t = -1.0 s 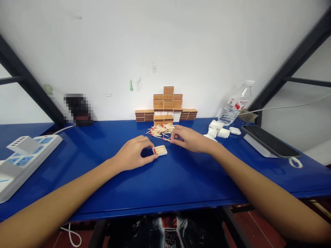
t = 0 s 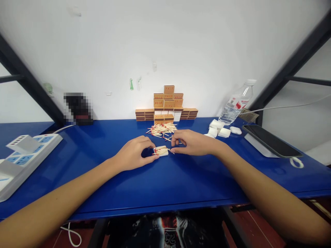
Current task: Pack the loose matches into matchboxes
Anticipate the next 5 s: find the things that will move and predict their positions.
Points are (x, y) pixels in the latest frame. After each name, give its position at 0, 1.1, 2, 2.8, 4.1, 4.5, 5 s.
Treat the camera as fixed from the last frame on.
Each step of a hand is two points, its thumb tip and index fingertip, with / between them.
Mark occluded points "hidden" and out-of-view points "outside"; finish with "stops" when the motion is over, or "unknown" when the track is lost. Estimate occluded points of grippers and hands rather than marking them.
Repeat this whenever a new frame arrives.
red-tipped match: hidden hidden hidden hidden (179, 144) (180, 144) (173, 137)
right hand: (172, 152)/(174, 149) (169, 150)/(171, 151) (167, 149)/(168, 150) (165, 149)/(165, 151) (175, 138)/(176, 140) (183, 143)/(184, 145) (172, 137)/(177, 141)

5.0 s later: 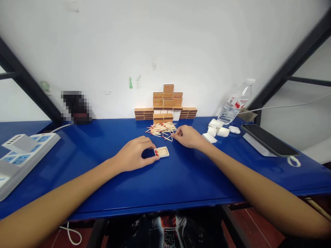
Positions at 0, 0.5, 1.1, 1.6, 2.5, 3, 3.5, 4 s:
red-tipped match: (172, 136) (173, 134) (161, 150) (161, 150) hidden hidden hidden hidden
few red-tipped matches: hidden hidden hidden hidden (166, 137) (167, 140) (167, 141) (161, 149)
right hand: (172, 136)/(177, 140) (175, 135)/(178, 139) (164, 149)/(166, 152) (165, 149)/(167, 151) (168, 138)/(170, 138) (172, 140)/(174, 140) (171, 139)/(173, 142) (167, 150)/(167, 152)

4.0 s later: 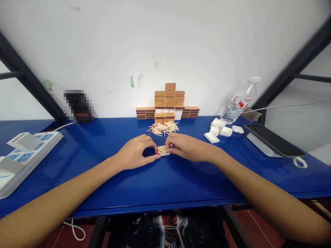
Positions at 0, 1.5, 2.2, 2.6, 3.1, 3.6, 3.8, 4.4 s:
red-tipped match: hidden hidden hidden hidden hidden hidden (165, 132) (163, 141)
right hand: (168, 150)/(168, 151) (168, 151)/(167, 152) (166, 151)/(165, 152) (188, 124)/(189, 126) (193, 122)/(194, 124) (165, 133)/(170, 135) (168, 133)/(165, 133) (164, 139)/(166, 142)

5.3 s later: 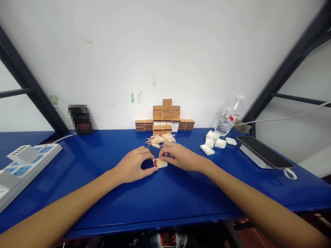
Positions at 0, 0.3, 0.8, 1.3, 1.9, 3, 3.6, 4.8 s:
white matchbox tray: (160, 163) (160, 161) (155, 150) (156, 148) (156, 148) hidden hidden hidden
brown matchbox sleeve: (190, 121) (190, 121) (199, 115) (166, 142) (162, 143) (143, 119) hidden (139, 122)
left hand: (157, 168)/(155, 162) (156, 166)/(155, 160) (153, 156)/(150, 151) (154, 156)/(151, 148) (155, 157)/(151, 147) (141, 124)/(139, 119) (147, 119)/(145, 120) unknown
right hand: (162, 157)/(161, 159) (191, 116)/(194, 120) (202, 114)/(204, 117) (169, 138)/(175, 145) (166, 142)/(161, 136) (167, 150)/(164, 145) (175, 143)/(175, 145) (193, 138)/(196, 140)

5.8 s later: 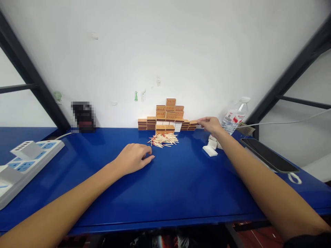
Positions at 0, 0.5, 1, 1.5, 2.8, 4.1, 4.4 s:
brown matchbox sleeve: (194, 122) (168, 158) (157, 166) (149, 165) hidden hidden hidden
white matchbox tray: (210, 151) (210, 151) (209, 148) (172, 160) (165, 157) (162, 158) (162, 158)
small bunch of red-tipped matches: hidden hidden hidden hidden (170, 141) (162, 156) (162, 157)
left hand: (152, 156)/(149, 157) (164, 165)/(159, 151) (161, 166)/(157, 163) (151, 168)/(153, 164) (161, 162)/(161, 156) (159, 162)/(163, 148) (159, 162)/(163, 148)
right hand: (197, 121)/(198, 122) (173, 154)/(174, 153) (206, 148)/(213, 151) (170, 157)/(173, 157) (173, 143)/(174, 145) (168, 156)/(167, 158) (167, 157)/(168, 160)

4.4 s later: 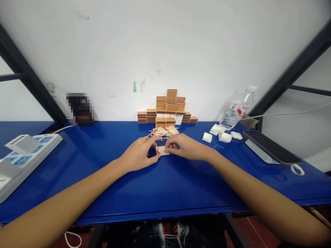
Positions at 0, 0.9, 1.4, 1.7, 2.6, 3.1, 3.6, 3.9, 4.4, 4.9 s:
small bunch of red-tipped matches: hidden (173, 130) (172, 130) (176, 129) (164, 148) stops
right hand: (168, 150)/(168, 152) (175, 134)/(176, 132) (173, 132)/(175, 134) (178, 131)/(179, 133) (171, 148)/(172, 149) (167, 149)/(170, 150) (169, 149)/(169, 151) (169, 146)/(170, 148) stops

